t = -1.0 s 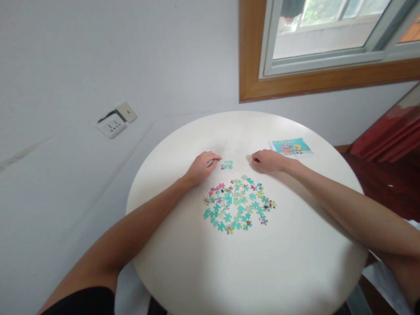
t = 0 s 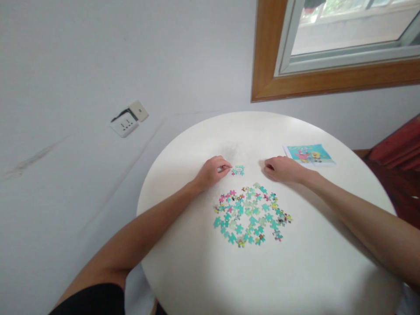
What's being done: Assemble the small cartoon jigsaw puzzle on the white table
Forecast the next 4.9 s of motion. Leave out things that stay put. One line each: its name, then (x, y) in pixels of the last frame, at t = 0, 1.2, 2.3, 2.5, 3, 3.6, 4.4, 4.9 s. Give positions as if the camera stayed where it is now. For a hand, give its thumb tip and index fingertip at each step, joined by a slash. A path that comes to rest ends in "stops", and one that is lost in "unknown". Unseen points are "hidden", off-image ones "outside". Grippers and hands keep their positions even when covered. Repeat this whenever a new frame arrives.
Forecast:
left hand: (228, 169)/(231, 169) (236, 178)/(237, 179) (234, 176)/(236, 177) (234, 176)/(236, 177) (235, 178)/(236, 178) stops
right hand: (266, 169)/(271, 175) (263, 167)/(268, 172) (261, 171)/(264, 174) stops

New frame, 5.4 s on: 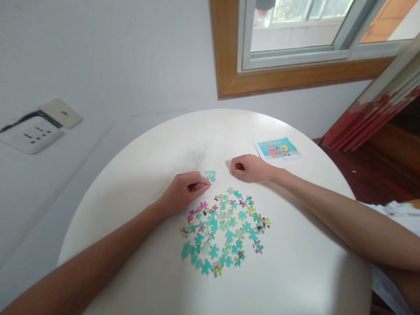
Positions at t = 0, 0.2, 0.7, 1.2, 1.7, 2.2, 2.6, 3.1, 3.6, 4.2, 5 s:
pink and white puzzle piece: hidden hidden hidden hidden (234, 204) (234, 204) (234, 204) (236, 203) (234, 177) (215, 185) (205, 185)
left hand: (209, 186)/(210, 188) (208, 186)/(209, 189) (208, 185)/(209, 188) (203, 178)/(205, 178) (195, 175)/(199, 174) (198, 176)/(200, 177) (199, 176)/(201, 177) (199, 176)/(201, 177) (202, 176)/(205, 176) (215, 189)/(217, 184) (206, 190)/(206, 183)
right hand: (234, 173)/(236, 174) (234, 173)/(237, 174) (234, 172)/(236, 174) (235, 173)/(236, 174) (235, 173)/(237, 175) (237, 176)/(237, 177) (244, 202)/(243, 201) (245, 206)/(246, 209) (235, 181)/(231, 185) (214, 185)/(214, 176) (228, 167)/(225, 169)

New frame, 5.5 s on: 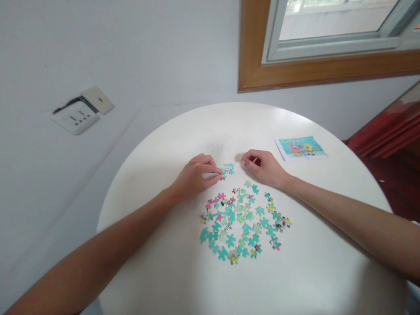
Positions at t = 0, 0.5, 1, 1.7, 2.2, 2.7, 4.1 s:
teal and pink puzzle piece: hidden hidden hidden (253, 193) (248, 175) (233, 173) (219, 172)
left hand: (222, 176)/(224, 175) (214, 170)/(223, 172) (216, 169)/(223, 171) (214, 166)/(220, 167) (219, 167)/(225, 167) (231, 178)/(233, 172) (219, 173)/(222, 173)
right hand: (246, 162)/(242, 163) (247, 188)/(247, 191) (258, 201)/(255, 202) (256, 195)/(254, 197) (248, 178)/(247, 182) (234, 173)/(235, 172) (246, 166)/(241, 162)

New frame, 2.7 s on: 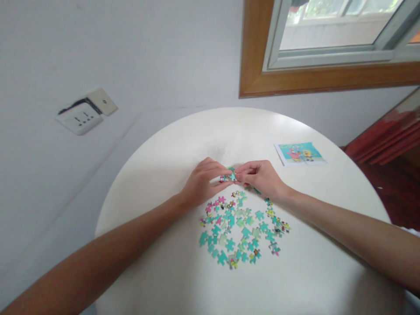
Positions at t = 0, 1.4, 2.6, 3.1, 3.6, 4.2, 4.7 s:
teal and pink puzzle piece: (233, 177) (219, 176) (220, 175) hidden hidden hidden (218, 168)
left hand: (232, 182)/(233, 175) (219, 176)/(222, 176) (219, 176)/(220, 175) (219, 177)/(222, 178) (223, 184)/(224, 181) (223, 174)/(226, 170) (212, 165)/(216, 161)
right hand: (234, 177)/(235, 176) (246, 170)/(241, 166) (241, 179)/(226, 176) (241, 179)/(226, 176) (243, 177)/(228, 176) (236, 175)/(229, 168) (253, 155)/(245, 155)

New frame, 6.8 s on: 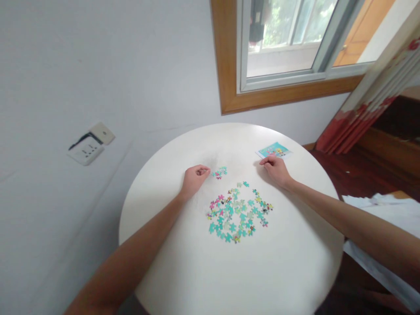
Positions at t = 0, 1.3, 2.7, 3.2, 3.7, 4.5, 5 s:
pink puzzle piece: (213, 205) (213, 205) (213, 205) (213, 205) (213, 205) (213, 204) (213, 193)
left hand: (211, 171)/(210, 172) (212, 170)/(211, 172) (213, 171)/(212, 173) (216, 175)/(215, 176) (215, 177)/(215, 174) (216, 205)/(217, 206) (210, 192)/(208, 193)

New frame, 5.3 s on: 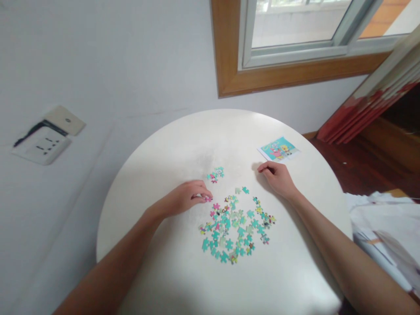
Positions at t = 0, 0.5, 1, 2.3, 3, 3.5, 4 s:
pink puzzle piece: (208, 199) (210, 189) (210, 183) (214, 184) (213, 184) (213, 184) hidden
pink puzzle piece: (216, 207) (216, 207) (216, 207) (216, 207) (214, 208) (217, 203) (216, 188)
left hand: (206, 199)/(212, 201) (213, 189)/(210, 190) (212, 183)/(209, 183) (206, 183)/(217, 181) (200, 179)/(212, 177) (204, 180)/(213, 180) (214, 192)/(217, 188)
right hand: (265, 171)/(259, 172) (256, 171)/(251, 173) (215, 187)/(211, 189) (216, 189)/(213, 191) (214, 206)/(214, 206) (220, 202)/(216, 206) (215, 188)/(220, 190)

